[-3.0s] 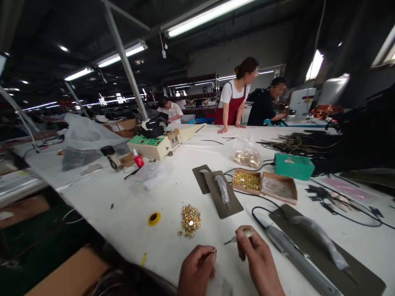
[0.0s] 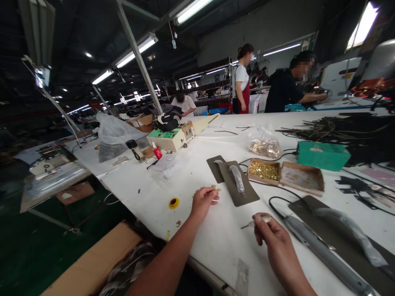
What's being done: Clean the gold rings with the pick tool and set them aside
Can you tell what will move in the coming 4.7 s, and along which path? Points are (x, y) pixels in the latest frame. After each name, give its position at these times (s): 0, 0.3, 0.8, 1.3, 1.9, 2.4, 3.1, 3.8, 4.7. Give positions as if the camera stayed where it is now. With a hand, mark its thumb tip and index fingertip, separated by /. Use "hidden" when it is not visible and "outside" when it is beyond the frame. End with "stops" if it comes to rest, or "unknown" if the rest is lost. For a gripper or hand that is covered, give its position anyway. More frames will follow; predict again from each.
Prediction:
white-handled pick tool: (257, 221) (256, 221) (251, 221) (250, 221) (248, 222) (246, 223) (245, 228) (240, 227) (223, 198)
small gold ring: (217, 190) (229, 224) (232, 226) (232, 226) (233, 229) (232, 231) (233, 233) (168, 222) (174, 219)
left hand: (218, 192)/(217, 192) (231, 225)/(228, 220) (234, 229)/(232, 225) (233, 226)/(231, 224) (234, 231)/(233, 228) (235, 233)/(228, 217) (233, 234)/(227, 220) (171, 221)/(173, 215) (204, 212)/(204, 211)
right hand: (256, 216)/(259, 232) (256, 218)/(254, 222) (249, 218)/(249, 221) (247, 218)/(248, 222) (245, 220)/(245, 223) (242, 220)/(243, 224) (238, 226)/(242, 231) (238, 223)/(239, 228) (223, 194)/(222, 197)

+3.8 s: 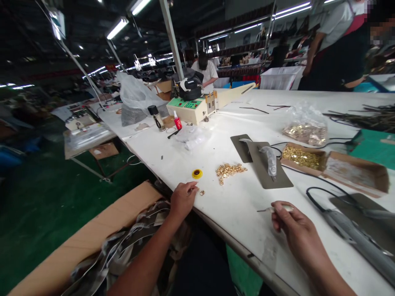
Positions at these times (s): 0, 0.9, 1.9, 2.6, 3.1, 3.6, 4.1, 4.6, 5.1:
white-handled pick tool: (276, 209) (258, 178) (251, 184) (250, 184) (251, 185) (256, 179) (259, 179) (210, 177) (202, 174)
small gold ring: hidden (229, 188) (236, 192) (235, 193) (218, 195) (213, 194) (208, 193) (204, 192) (204, 192)
small gold ring: hidden hidden hidden hidden hidden hidden (232, 182) (221, 193) (208, 206)
left hand: (195, 189)/(197, 183) (231, 187)/(231, 186) (237, 194)/(235, 191) (237, 194)/(236, 191) (218, 196)/(220, 194) (218, 186)/(218, 182) (230, 185)/(230, 185) (222, 209)/(225, 209) (211, 212)/(215, 206)
right hand: (276, 206)/(272, 210) (261, 173)/(256, 176) (248, 180)/(249, 186) (249, 182)/(245, 184) (249, 180)/(250, 190) (256, 175)/(252, 180) (257, 175)/(254, 178) (206, 177)/(209, 177) (198, 174)/(200, 175)

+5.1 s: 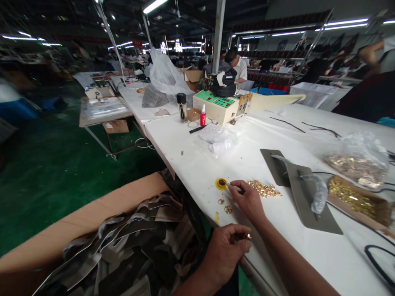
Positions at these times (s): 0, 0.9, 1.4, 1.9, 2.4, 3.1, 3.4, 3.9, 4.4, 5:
white-handled pick tool: (235, 187) (317, 235) (322, 241) (318, 242) (321, 243) (332, 240) (337, 239) (335, 242) (320, 241) (314, 241)
small gold ring: (249, 236) (285, 235) (284, 235) (286, 238) (283, 236) (263, 223) (255, 218) (244, 210) stops
small gold ring: hidden hidden hidden hidden hidden hidden (261, 194) (298, 239) (297, 238) (297, 242)
left hand: (254, 246)/(251, 235) (291, 242)/(283, 237) (287, 240)/(283, 237) (287, 242)/(287, 240) (281, 239)/(282, 239) (252, 195)/(248, 192) (255, 196)/(254, 196) (285, 238)/(284, 236) (286, 240)/(284, 237) (285, 241)/(284, 240)
right hand: (230, 187)/(230, 187) (322, 236)/(311, 229) (322, 236)/(314, 239) (314, 236)/(310, 241) (326, 239)/(315, 243) (337, 233)/(322, 239) (341, 233)/(326, 238) (335, 236)/(325, 239) (318, 236)/(313, 240) (310, 237)/(307, 241)

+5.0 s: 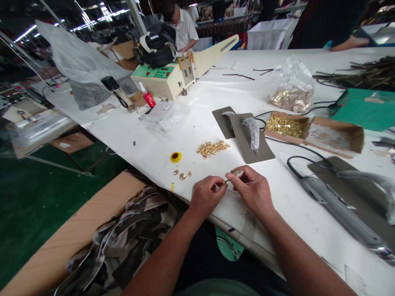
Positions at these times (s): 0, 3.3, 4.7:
white-handled pick tool: (235, 176) (243, 170) (247, 172)
small gold ring: (224, 183) (195, 177) (195, 177)
small gold ring: hidden (238, 188) (231, 178)
left hand: (223, 185)/(223, 184) (237, 180)/(233, 186) (235, 180)/(229, 178)
right hand: (228, 174)/(232, 179) (243, 170)/(239, 167) (246, 168)/(245, 173)

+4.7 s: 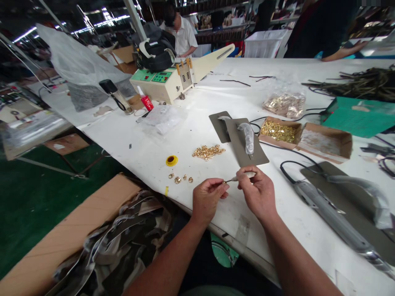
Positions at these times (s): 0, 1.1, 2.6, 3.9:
white-handled pick tool: (241, 177) (235, 180) (226, 171) (204, 168)
small gold ring: (224, 183) (220, 189) hidden (188, 185)
left hand: (229, 184)/(223, 182) (222, 193)/(221, 190) (204, 189)/(206, 189) (203, 192)/(211, 186)
right hand: (240, 173)/(238, 177) (229, 178)/(234, 185) (224, 169)/(228, 169) (206, 168)/(207, 169)

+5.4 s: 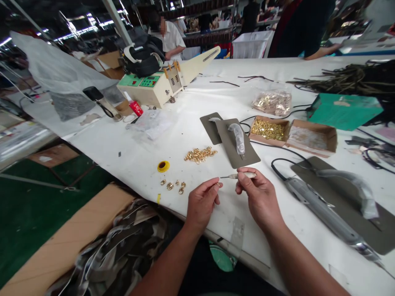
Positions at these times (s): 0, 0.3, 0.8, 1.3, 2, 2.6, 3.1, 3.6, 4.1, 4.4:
white-handled pick tool: (238, 176) (239, 179) (237, 180) (236, 181) (238, 180) (237, 178) (241, 178) (236, 182) (235, 183) (234, 185)
small gold ring: (219, 183) (221, 184) (220, 185) (222, 190) (188, 194) stops
small gold ring: hidden hidden hidden hidden hidden (187, 158) (218, 187) (220, 189) stops
left hand: (219, 185)/(218, 179) (220, 186)/(217, 183) (221, 187)/(219, 185) (222, 191)/(222, 188) (182, 184)/(183, 179) (186, 160)/(188, 161) (222, 190)/(218, 189) (224, 191)/(220, 189) stops
right hand: (239, 174)/(238, 172) (237, 176)/(237, 179) (235, 177)/(235, 180) (232, 180)/(231, 178) (240, 174)/(236, 180) (239, 173)/(236, 180) (243, 174)/(238, 177) (235, 179)/(234, 183) (232, 180)/(233, 185) (232, 182)/(233, 187)

